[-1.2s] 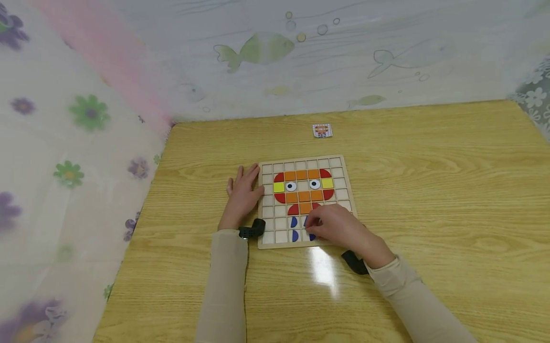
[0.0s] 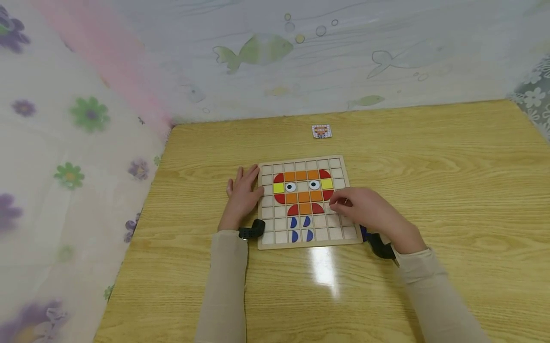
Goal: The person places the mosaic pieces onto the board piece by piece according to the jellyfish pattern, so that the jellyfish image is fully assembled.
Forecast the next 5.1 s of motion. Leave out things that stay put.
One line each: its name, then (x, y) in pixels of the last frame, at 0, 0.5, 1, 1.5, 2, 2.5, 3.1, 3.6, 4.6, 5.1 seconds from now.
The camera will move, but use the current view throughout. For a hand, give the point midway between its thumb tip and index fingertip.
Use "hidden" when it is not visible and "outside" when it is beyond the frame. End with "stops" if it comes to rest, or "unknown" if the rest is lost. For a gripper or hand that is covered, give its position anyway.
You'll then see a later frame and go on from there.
blue semicircle mosaic piece: (363, 231) (363, 231) (364, 227) (365, 217) (368, 208) (369, 202) (353, 197) (327, 217) (320, 219) (321, 220)
right hand: (329, 208) (352, 213) (361, 224) (361, 219) (363, 211) (363, 203) (346, 200) (322, 216) (316, 219) (325, 214)

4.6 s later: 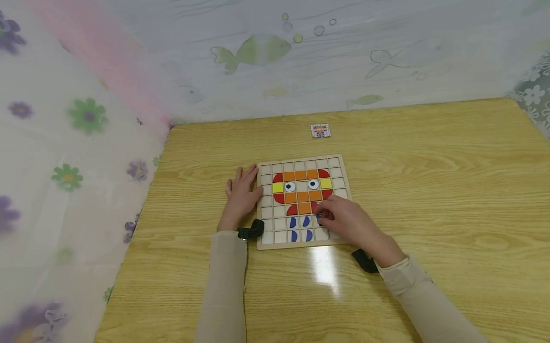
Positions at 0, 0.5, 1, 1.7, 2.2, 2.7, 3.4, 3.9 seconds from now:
blue semicircle mosaic piece: (368, 236) (368, 236) (368, 236) (368, 236) (368, 231) (368, 227) (337, 226) (322, 232)
right hand: (315, 218) (325, 213) (350, 216) (360, 234) (362, 234) (362, 230) (331, 229) (317, 230)

